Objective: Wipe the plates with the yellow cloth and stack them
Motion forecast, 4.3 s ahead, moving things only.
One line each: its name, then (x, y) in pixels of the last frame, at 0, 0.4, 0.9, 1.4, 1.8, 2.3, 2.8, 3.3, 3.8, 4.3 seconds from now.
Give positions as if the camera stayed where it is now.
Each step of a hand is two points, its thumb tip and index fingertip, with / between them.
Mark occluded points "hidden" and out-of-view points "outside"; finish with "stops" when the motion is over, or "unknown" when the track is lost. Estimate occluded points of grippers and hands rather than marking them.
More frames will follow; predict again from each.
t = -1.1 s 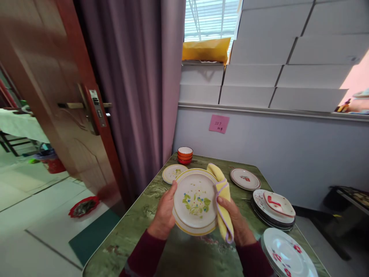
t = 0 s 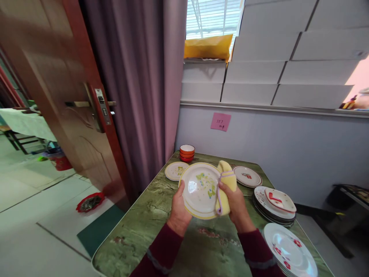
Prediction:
yellow cloth with purple trim: (225, 186) (208, 197) (216, 187) (214, 187) (223, 175) (201, 176) (221, 172) (216, 182) (224, 175) (225, 169)
yellow-rimmed floral plate: (202, 191) (194, 188) (198, 190) (198, 175) (205, 179) (204, 170) (200, 178) (199, 168) (204, 174) (195, 172)
left hand: (186, 180)/(198, 173) (182, 182)/(194, 177) (179, 178)/(193, 171) (178, 178)/(192, 167) (190, 169)/(201, 164) (189, 165)/(201, 160) (190, 169)/(198, 164) (186, 166)/(193, 159) (188, 168)/(193, 163) (180, 168)/(187, 161)
right hand: (218, 183)/(220, 180) (210, 200)/(215, 181) (213, 179)/(214, 176) (211, 181)/(213, 179) (219, 170)/(219, 167) (202, 191)/(200, 174) (215, 167)/(212, 165) (213, 177)/(212, 174) (219, 171)/(219, 170) (218, 169)/(229, 160)

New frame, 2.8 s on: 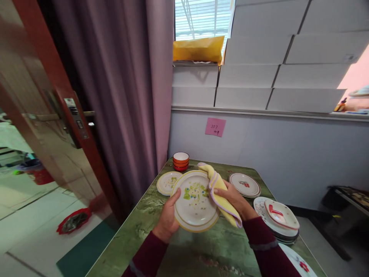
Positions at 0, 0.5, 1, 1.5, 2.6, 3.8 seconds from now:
yellow cloth with purple trim: (220, 194) (214, 205) (223, 195) (224, 190) (220, 200) (219, 232)
yellow-rimmed floral plate: (195, 201) (194, 187) (201, 195) (191, 192) (200, 194) (169, 182)
left hand: (184, 190)/(193, 182) (179, 185)/(188, 177) (182, 190)/(188, 182) (172, 189)/(181, 179) (188, 198)/(194, 191) (168, 186)/(168, 188)
right hand: (213, 189)/(209, 184) (210, 201)/(209, 193) (217, 191)/(217, 187) (216, 191)/(228, 178) (214, 197)/(215, 193) (218, 233)/(219, 230)

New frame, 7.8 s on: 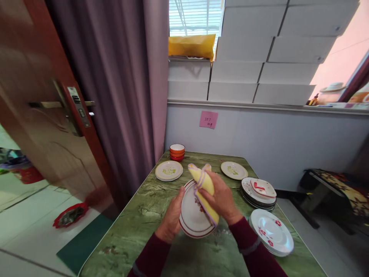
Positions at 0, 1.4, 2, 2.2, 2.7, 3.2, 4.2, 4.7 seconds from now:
yellow cloth with purple trim: (204, 190) (215, 187) (221, 196) (218, 195) (200, 186) (201, 186) (213, 182) (229, 159)
red-rimmed plate with red emblem: (198, 209) (198, 206) (183, 186) (187, 188) (195, 197) (191, 195) (190, 194) (196, 202)
left hand: (186, 187)/(196, 183) (185, 185)/(190, 185) (167, 184)/(173, 177) (172, 185)/(179, 177) (182, 186)/(189, 178) (177, 185)/(184, 179) (171, 186)/(184, 177) (175, 191)/(185, 182)
right hand: (201, 190)/(205, 172) (209, 190)/(206, 182) (222, 192)/(223, 190) (228, 187)/(222, 180) (207, 187)/(205, 179) (210, 199)/(205, 185) (211, 194)/(218, 178) (234, 165)/(234, 157)

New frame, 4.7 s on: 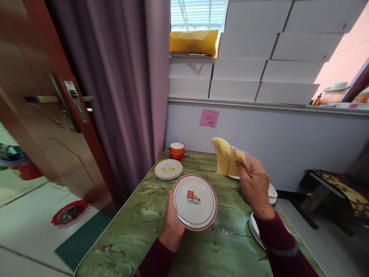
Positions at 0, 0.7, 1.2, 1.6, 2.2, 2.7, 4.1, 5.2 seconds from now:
yellow cloth with purple trim: (229, 158) (211, 201) (204, 196) (211, 203) (233, 201) (209, 192) (209, 190) (206, 197)
red-rimmed plate with red emblem: (195, 202) (193, 203) (193, 181) (198, 191) (194, 192) (196, 201) (197, 200) (197, 203)
left hand: (174, 190)/(184, 182) (185, 189)/(190, 185) (177, 180)/(182, 173) (182, 185)/(191, 179) (180, 191)/(189, 185) (187, 196)/(196, 191) stops
right hand: (235, 165)/(235, 156) (206, 189)/(207, 179) (207, 185)/(205, 182) (213, 189)/(212, 187) (244, 187)/(237, 186) (216, 188)/(215, 184) (210, 193)/(211, 181) (205, 198)/(218, 179)

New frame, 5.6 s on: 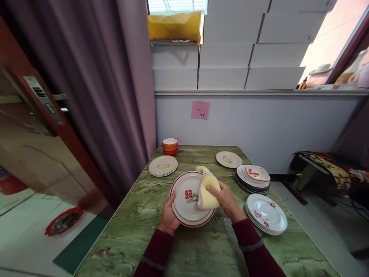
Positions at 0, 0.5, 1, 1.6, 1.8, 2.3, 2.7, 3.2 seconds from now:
yellow cloth with purple trim: (208, 189) (210, 190) (222, 189) (215, 183) (210, 190) (215, 190) (213, 182) (219, 186)
red-rimmed plate with red emblem: (193, 199) (193, 185) (206, 198) (196, 189) (193, 181) (202, 209) (196, 191) (203, 190)
left hand: (178, 191)/(188, 182) (176, 184)/(185, 175) (183, 186)/(186, 185) (181, 179)/(184, 179) (178, 183)/(181, 178) (187, 185)/(190, 187) (180, 179)/(183, 179) (190, 191)/(187, 202)
right hand: (206, 186)/(207, 183) (209, 190)/(207, 184) (221, 189)/(219, 185) (212, 185)/(211, 181) (207, 189)/(209, 183) (213, 190)/(210, 185) (212, 184)/(211, 180) (217, 186)/(218, 182)

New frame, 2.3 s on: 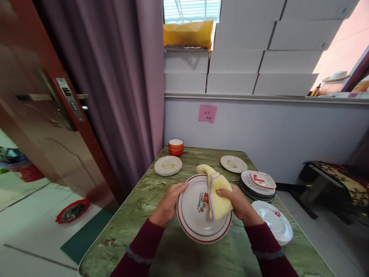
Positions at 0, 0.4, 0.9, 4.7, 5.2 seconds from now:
yellow cloth with purple trim: (218, 192) (216, 184) (222, 189) hidden hidden
red-rimmed plate with red emblem: (204, 209) (199, 191) (207, 192) (167, 163) (167, 163)
yellow-rimmed floral plate: (234, 164) (234, 164) (234, 164) (239, 147) (215, 153)
left hand: (190, 184)/(193, 187) (184, 179)/(187, 179) (193, 191)/(190, 202) (230, 152)/(232, 154) (203, 159)/(202, 154)
right hand: (216, 192)/(214, 187) (215, 186)/(214, 182) (221, 188)/(222, 185) unknown

